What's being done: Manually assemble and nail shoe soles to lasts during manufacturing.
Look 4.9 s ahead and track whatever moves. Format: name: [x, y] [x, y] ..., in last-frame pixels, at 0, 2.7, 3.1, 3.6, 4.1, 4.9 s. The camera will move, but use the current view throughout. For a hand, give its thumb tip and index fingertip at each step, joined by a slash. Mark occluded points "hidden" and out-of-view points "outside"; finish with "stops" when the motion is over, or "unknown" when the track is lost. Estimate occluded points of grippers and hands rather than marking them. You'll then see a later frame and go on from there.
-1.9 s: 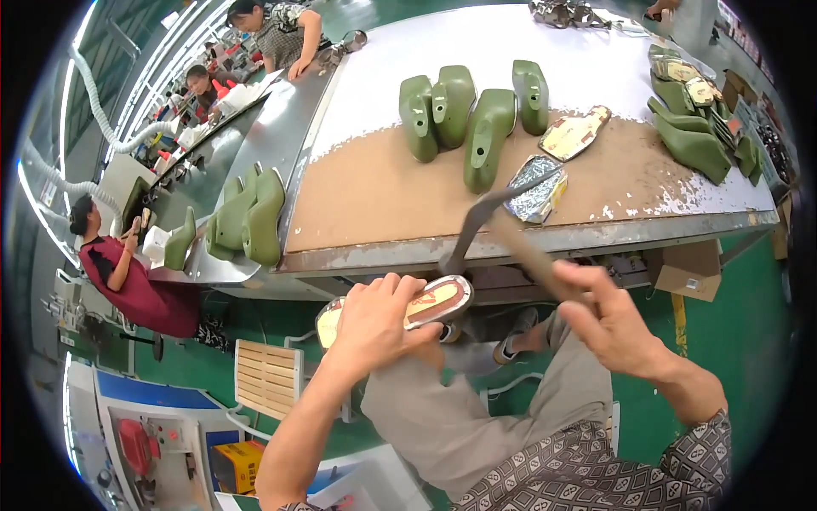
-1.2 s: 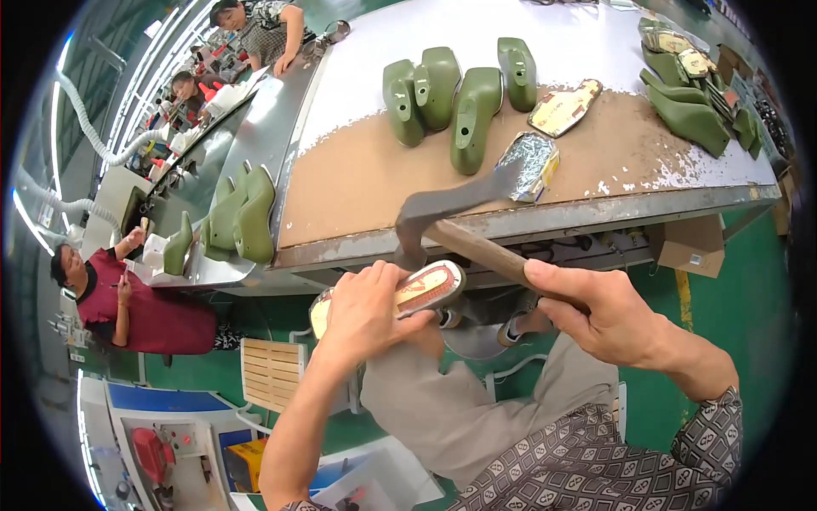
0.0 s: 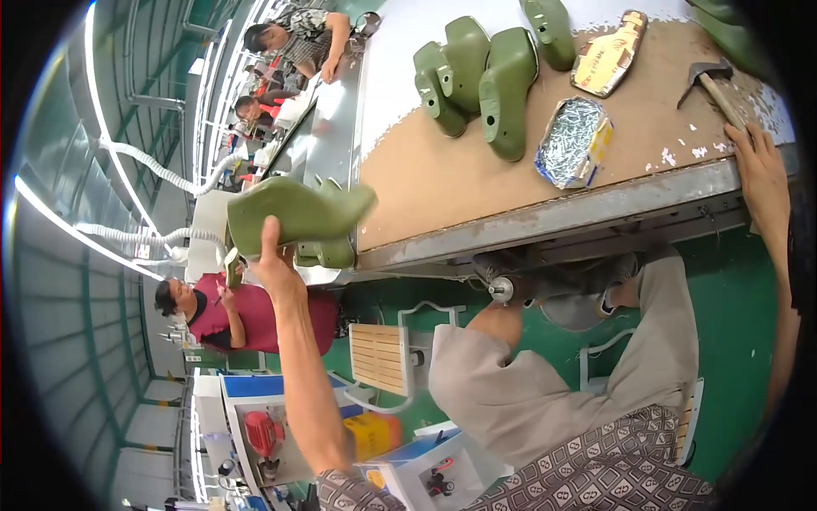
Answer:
hammer with wooden handle: [715, 93] [698, 98] stops
green shoe last with insole: [296, 215] [326, 231] [304, 233] [295, 231] stops
green shoe last with insole: [334, 249] [298, 233] [284, 238] [278, 233] stops
green shoe last: [435, 92] [435, 92] [435, 92] [435, 92] [428, 89] [392, 133]
left hand: [287, 222]/[274, 213] [353, 230]/[343, 235] [314, 239]/[299, 246] [331, 199]/[306, 196] [443, 100]/[419, 85] [423, 136]/[409, 132]
right hand: [743, 149]/[736, 127] [760, 133]/[754, 118] [761, 150]/[755, 136] [750, 157]/[744, 142] [734, 157]/[729, 139] [737, 165]/[731, 148]

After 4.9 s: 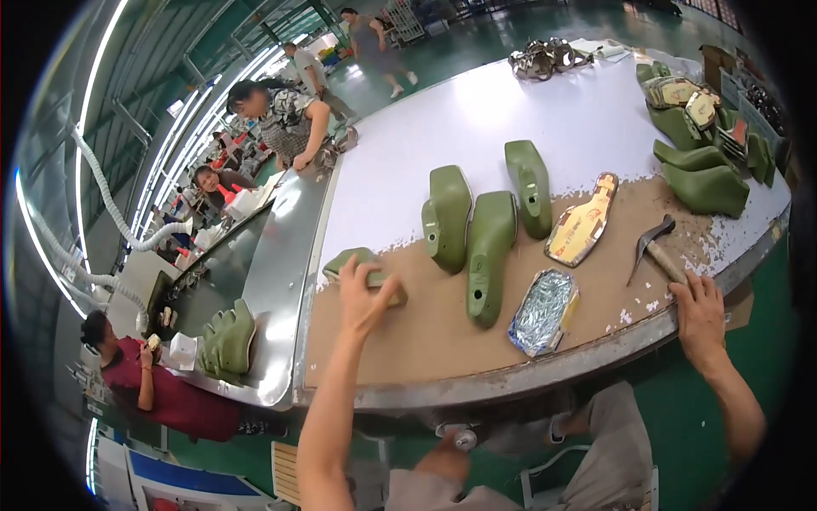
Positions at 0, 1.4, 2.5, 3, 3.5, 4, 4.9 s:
green shoe last: [363, 275] [265, 333] stops
green shoe last: [489, 255] [489, 255] [499, 226] [485, 173] [338, 278] [307, 324] [307, 324]
green shoe last: [529, 188] [529, 188] [529, 188] [526, 180] [370, 279] [336, 322] [336, 322]
yellow insole: [582, 222] [582, 222] [582, 222] [582, 222] [582, 222] [582, 222] [579, 320]
left hand: [390, 281]/[373, 272] [423, 240]/[384, 230] [503, 284]/[494, 244] [523, 194]/[487, 200] [360, 304]/[335, 317] [502, 269]/[499, 242] [486, 314]/[485, 275]
right hand: [683, 298]/[678, 285] [683, 296]/[678, 285] [677, 300]/[674, 285] [669, 302]/[668, 289] [677, 296]/[673, 281] [669, 297]/[665, 284] [636, 379]/[619, 346]

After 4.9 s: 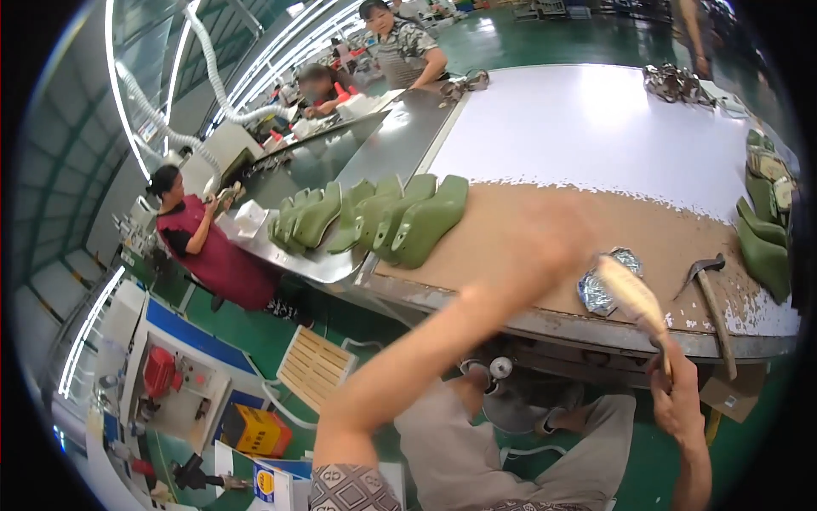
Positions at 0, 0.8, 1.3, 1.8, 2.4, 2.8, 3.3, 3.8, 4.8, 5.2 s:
hammer with wooden handle: [710, 300] [710, 300] [710, 300] [710, 300] [710, 300] [710, 300] [710, 300] [710, 300] [617, 333] [556, 358]
green shoe last: [431, 221] [450, 273] [441, 358] [416, 365] hidden hidden hidden [445, 364] [438, 359] [434, 361]
yellow insole: [634, 300] [611, 355] [450, 323] [415, 346] hidden hidden hidden [425, 351] [427, 349] [418, 352]
left hand: [571, 254]/[584, 218] [472, 272]/[442, 237] [375, 313]/[402, 273] [368, 321]/[360, 300] [582, 276]/[580, 270] [574, 250]/[569, 244] [461, 317]/[458, 309] [498, 351]/[499, 345] [494, 360]/[495, 355] [493, 369]/[496, 352]
right hand: [655, 381]/[655, 341] [597, 418]/[605, 390] [517, 378]/[515, 315] [464, 365]/[464, 347] [444, 364]/[444, 347] [448, 359]/[448, 347] [462, 363]/[457, 330] [686, 340]/[700, 312] [631, 406]/[640, 362] [582, 422]/[582, 384]

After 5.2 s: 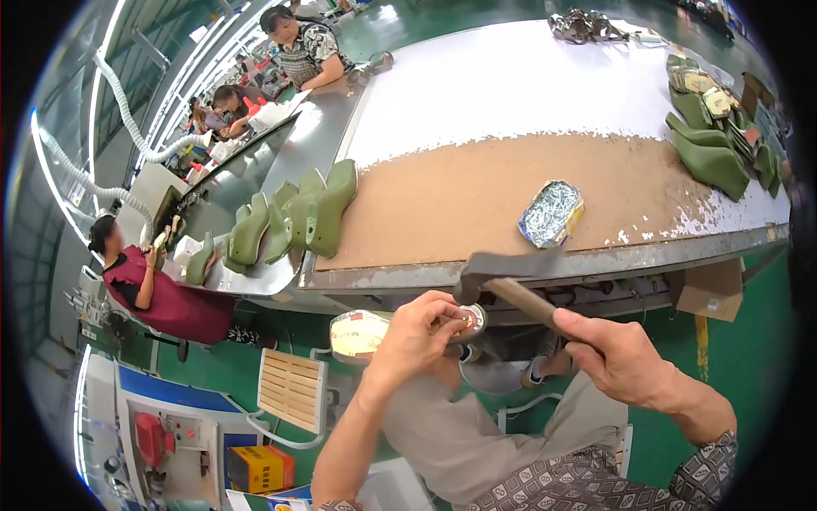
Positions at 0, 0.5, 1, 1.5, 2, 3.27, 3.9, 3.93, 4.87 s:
hammer with wooden handle: [523, 298] [559, 291] [525, 304] [514, 309] [518, 316] [599, 257] [652, 186] [661, 184] [667, 182]
green shoe last: [331, 207] [331, 207] [331, 207] [331, 207] [331, 207] [331, 207] [331, 207] [331, 207] [328, 187]
green shoe last: [402, 336] [413, 333] [412, 335] [409, 334] [410, 337] [409, 337] [367, 202] [376, 200] [361, 198]
yellow insole: [383, 331] [418, 327] [412, 328] [409, 327] [409, 330] [407, 330] hidden hidden hidden
left hand: [463, 328]/[461, 310] [455, 347]/[447, 303] [456, 344]/[448, 298] [455, 344]/[447, 299] [456, 344]/[446, 300] [453, 344]/[436, 301] [360, 218]/[336, 224] [363, 212]/[337, 217] [323, 195]/[318, 181]
right hand: [572, 355]/[558, 316] [590, 355]/[591, 308] [573, 353]/[562, 314] [560, 351]/[550, 323] [555, 364]/[548, 332] [612, 315]/[617, 279] [673, 228]/[671, 208] [676, 228]/[674, 209] [682, 223]/[678, 208]

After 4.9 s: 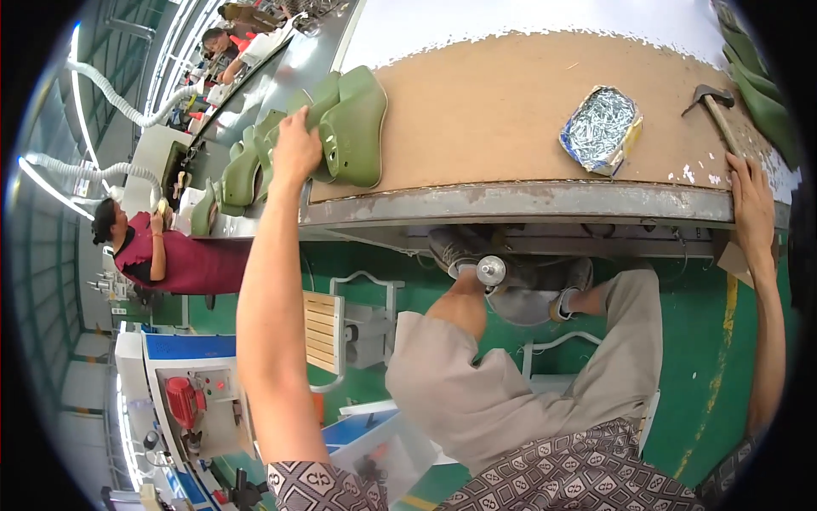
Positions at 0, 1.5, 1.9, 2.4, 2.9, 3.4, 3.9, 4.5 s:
hammer with wooden handle: [721, 124] hidden hidden [627, 178] [710, 133] [718, 138] [734, 158] [793, 228]
green shoe last: [317, 112] [252, 236] [285, 231] [280, 198] [214, 208] [303, 145] [299, 137] [299, 137]
left hand: [313, 123]/[307, 108] [302, 184]/[348, 152] [324, 172]/[368, 143] [345, 170]/[355, 163] [272, 193]/[236, 221] [317, 169]/[301, 155] [335, 152]/[294, 161] [589, 176]/[531, 110]

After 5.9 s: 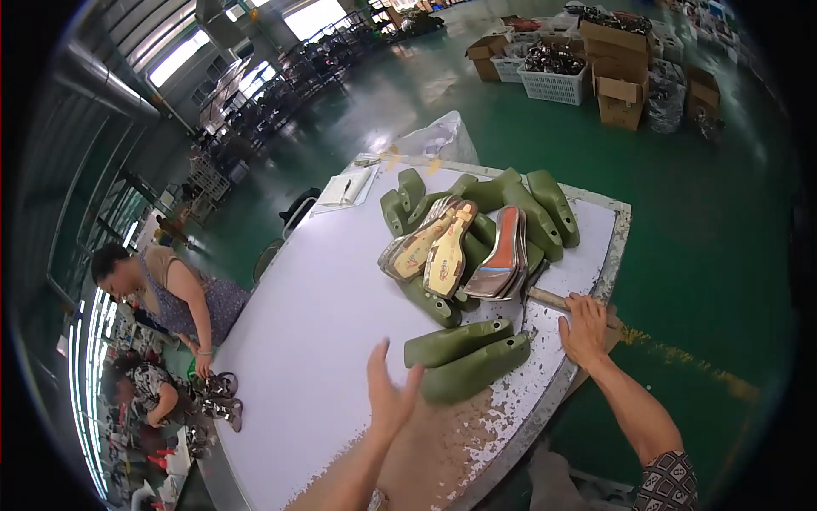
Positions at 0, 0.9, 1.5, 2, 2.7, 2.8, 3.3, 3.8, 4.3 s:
stack of yellow insoles: [430, 245] [422, 251] [408, 261] [408, 303] [406, 338] [406, 339] [383, 344] [327, 421] [303, 423]
stack of insoles with red and grey backs: [500, 255] [500, 255] [500, 255] [500, 255] [604, 293] [623, 312] [555, 409] [486, 437] [286, 455]
left hand: [420, 368]/[386, 342] [436, 246]/[418, 250] [419, 240]/[411, 245] [400, 269]/[392, 283] [379, 314]/[394, 332] [387, 316]/[404, 332] [371, 335]/[378, 335] [348, 438]/[347, 420] [362, 492]/[340, 473]
right hand: [564, 322]/[570, 301] [563, 326]/[569, 304] [566, 327]/[571, 303] [563, 325]/[569, 295] [628, 314]/[633, 286] [679, 305]/[666, 281] [593, 377]/[579, 373] [516, 397]/[498, 401] [323, 479]/[315, 467]

